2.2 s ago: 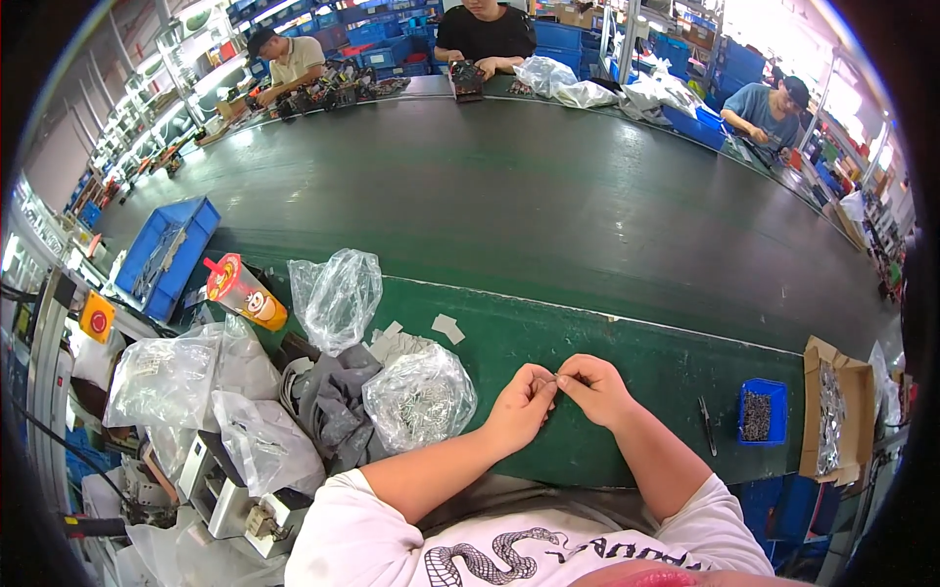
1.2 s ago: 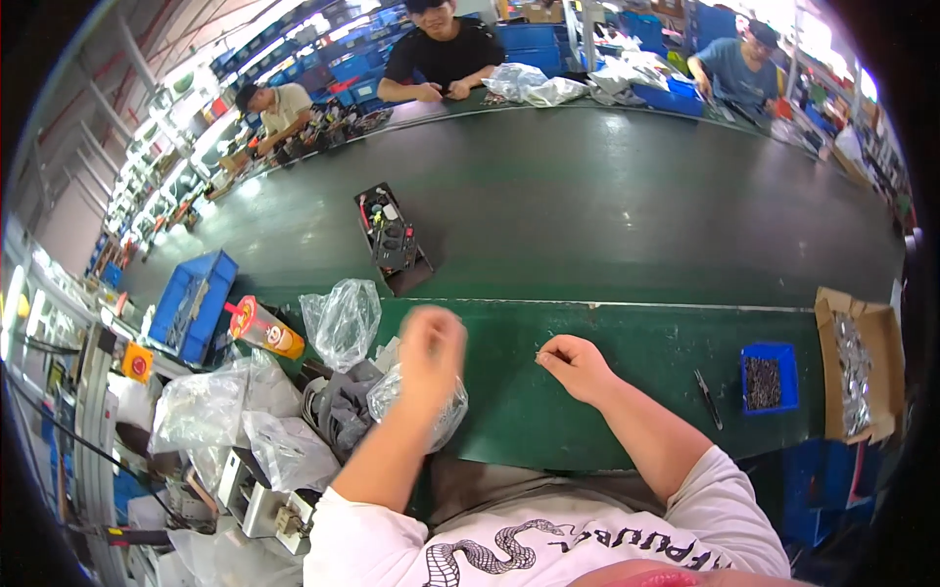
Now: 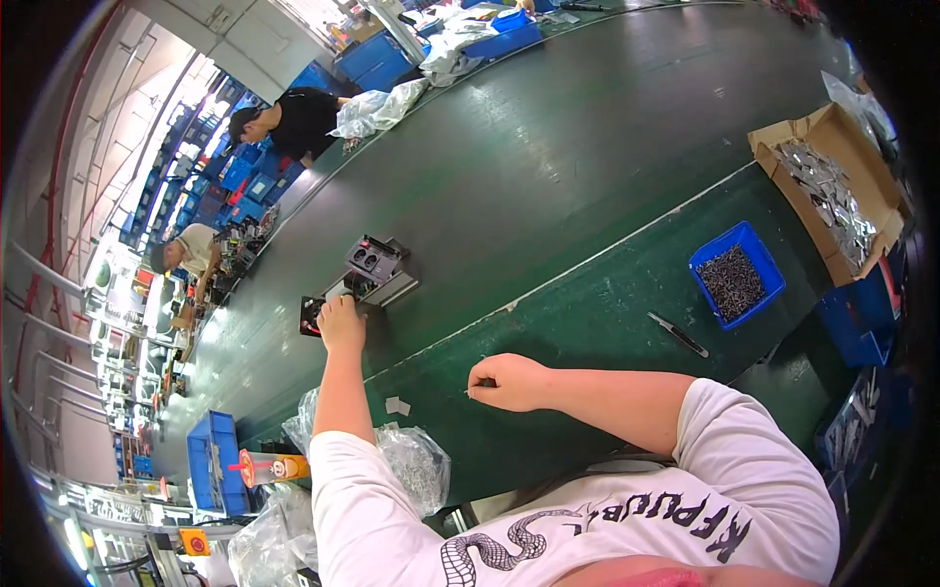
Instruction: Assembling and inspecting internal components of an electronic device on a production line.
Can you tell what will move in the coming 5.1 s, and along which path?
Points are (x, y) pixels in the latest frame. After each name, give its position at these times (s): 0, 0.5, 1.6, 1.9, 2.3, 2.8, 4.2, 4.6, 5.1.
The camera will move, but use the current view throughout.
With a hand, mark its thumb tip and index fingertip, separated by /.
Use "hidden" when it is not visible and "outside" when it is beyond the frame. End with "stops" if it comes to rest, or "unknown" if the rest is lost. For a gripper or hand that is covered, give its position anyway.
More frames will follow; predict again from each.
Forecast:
open black power inverter: (360, 286) (382, 286) (516, 429) (515, 423) (518, 415) (528, 420) (535, 430) stops
small dark screws: (483, 383) (483, 379) (537, 479) (530, 479) (537, 464) (545, 445) (598, 486) (597, 482) hidden
left hand: (361, 317)/(348, 303) (383, 322)/(377, 307) (512, 467)/(502, 464) (462, 468)/(440, 461) (454, 475)/(446, 474) (438, 477)/(442, 469) (460, 485)/(443, 451) (497, 495)/(436, 448) (468, 492)/(417, 458)
right hand: (474, 394)/(476, 391) (473, 390)/(475, 387) (540, 483)/(543, 481) (535, 481)/(539, 479) (535, 461)/(535, 458) (550, 448)/(550, 446) (605, 481)/(601, 477) (601, 480)/(599, 475) (621, 468)/(619, 463)

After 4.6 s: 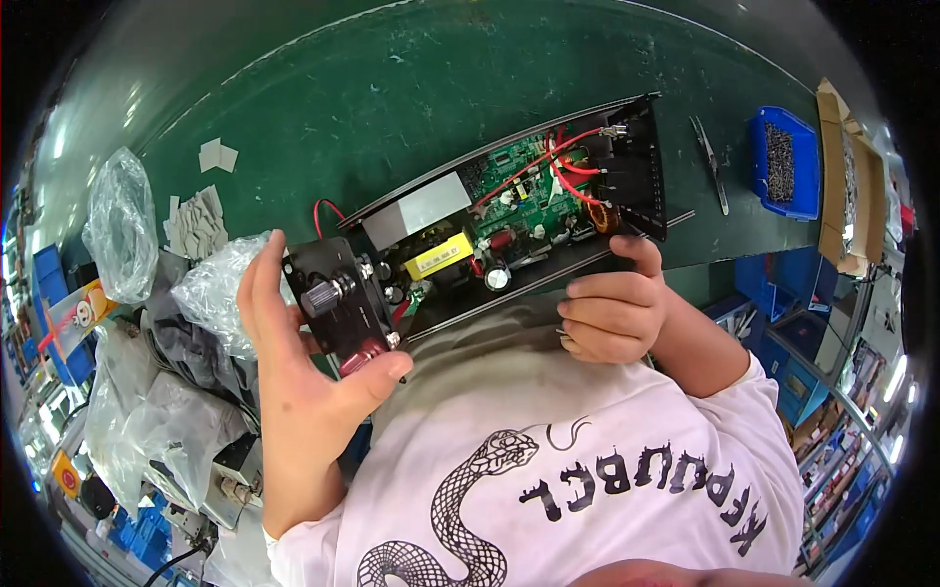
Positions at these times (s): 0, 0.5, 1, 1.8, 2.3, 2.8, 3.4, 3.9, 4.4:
black metal tweezers: (711, 164) (711, 164) (711, 164) (714, 153) (689, 207) (562, 276) (599, 252) (576, 253) (591, 264)
left hand: (411, 357)/(279, 239) (346, 343)/(245, 264) (406, 377)/(367, 362) (375, 336)/(357, 318) (449, 323)/(428, 298) (451, 325)/(440, 291) (442, 326)/(440, 298) stops
right hand: (566, 328)/(571, 323) (614, 327)/(619, 321) (741, 172)/(744, 171) (719, 163)/(725, 155) (731, 254)/(739, 203) (628, 320)/(613, 282) (668, 293)/(652, 256) (641, 292)/(642, 274) (655, 300)/(643, 272)

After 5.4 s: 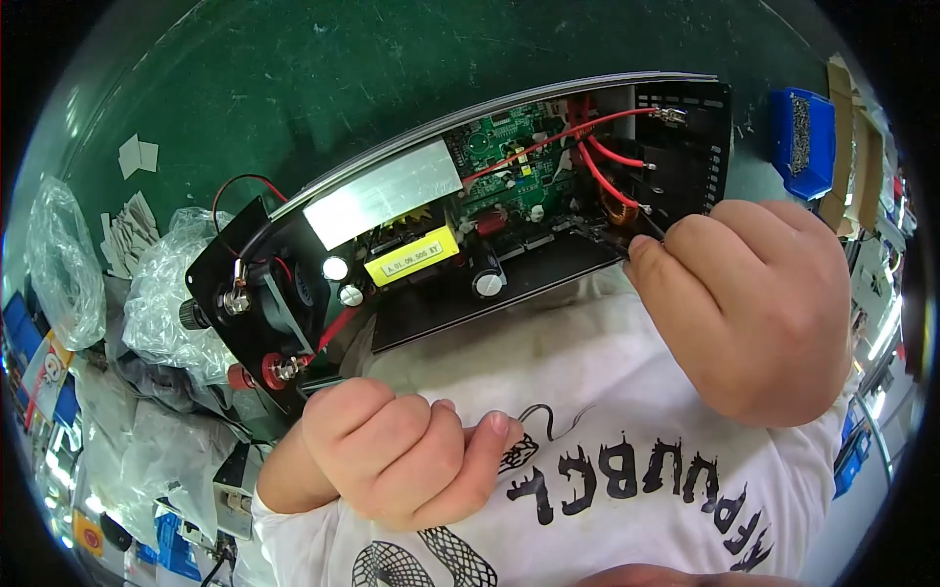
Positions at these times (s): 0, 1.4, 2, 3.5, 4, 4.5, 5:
open black power inverter: (463, 213) (459, 197) (469, 214) (483, 200) (503, 219) (486, 194) (428, 158)
black metal tweezers: (614, 242) (736, 84) (721, 91) stops
left hand: (486, 410)/(493, 423) (184, 405)/(169, 346) (227, 401)/(210, 301) (252, 328)/(266, 216) (287, 327)/(297, 270) (233, 248)/(221, 202) (173, 232)/(222, 188)
right hand: (679, 285)/(679, 265) (753, 108)/(760, 87) (626, 225)/(691, 125) (655, 214)/(688, 147) (663, 229)/(690, 161) (669, 213)/(720, 128) (654, 164)/(691, 101)

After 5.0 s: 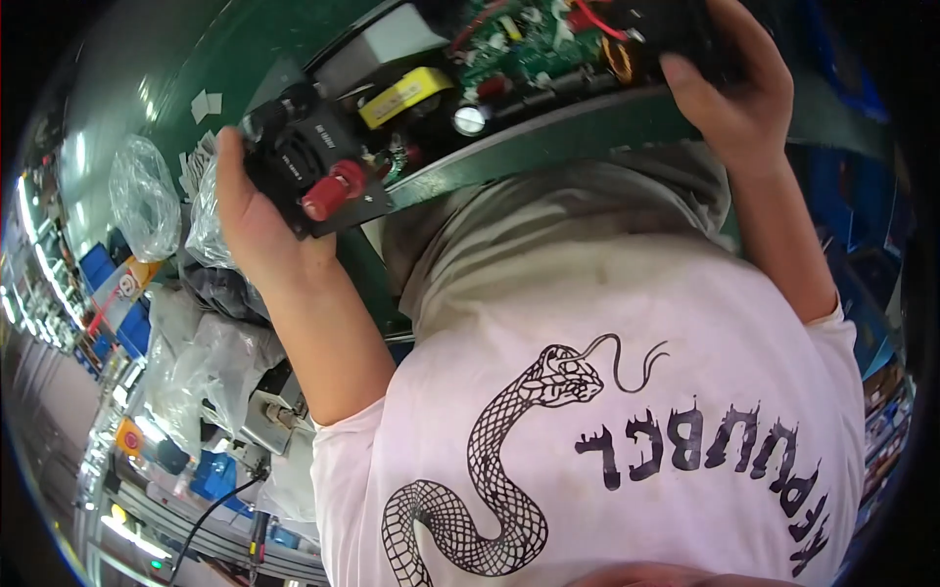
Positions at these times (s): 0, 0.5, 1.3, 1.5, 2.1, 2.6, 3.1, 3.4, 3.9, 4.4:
open black power inverter: (458, 81) (495, 83) (494, 76) (498, 79) (494, 93) (468, 75) (492, 97) (498, 88) (510, 65) (524, 67)
left hand: (224, 142)/(265, 109) (374, 235)/(222, 149) (231, 227)/(207, 158) (301, 206)/(227, 146) (384, 214)/(272, 162) (383, 209)/(278, 182) (395, 254)/(277, 187) (380, 200)/(290, 170) (393, 205)/(318, 160) (350, 226)/(303, 189)
right hand: (676, 57)/outside (668, 59)/outside (656, 56)/outside (656, 57)/outside (669, 61)/outside (659, 58)/outside (657, 75)/outside (673, 72)/outside (699, 123)/outside (725, 139)/(731, 10)

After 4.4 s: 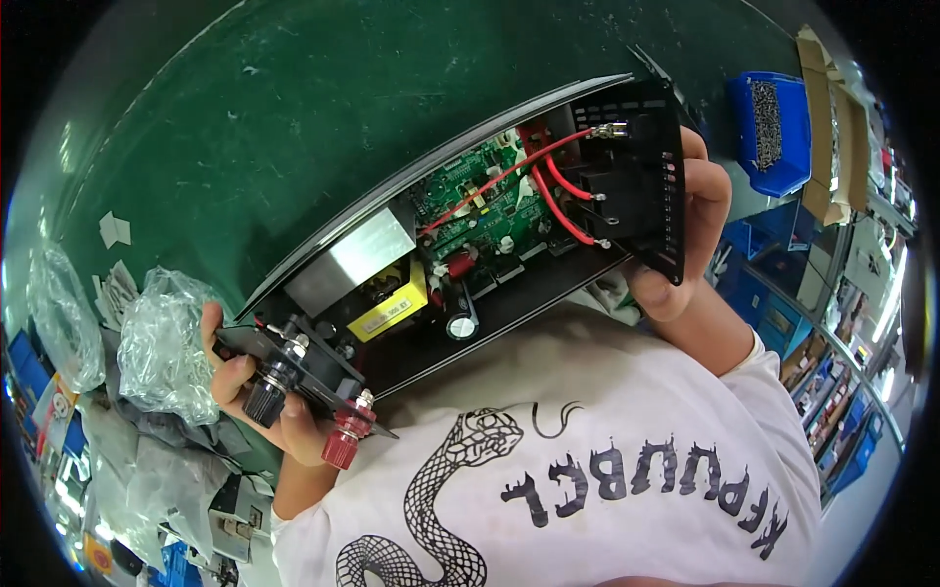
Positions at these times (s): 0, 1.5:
left hand: (290, 394)/(232, 348) (208, 431)/(177, 334)
right hand: (632, 296)/(663, 157) (607, 272)/(667, 143)

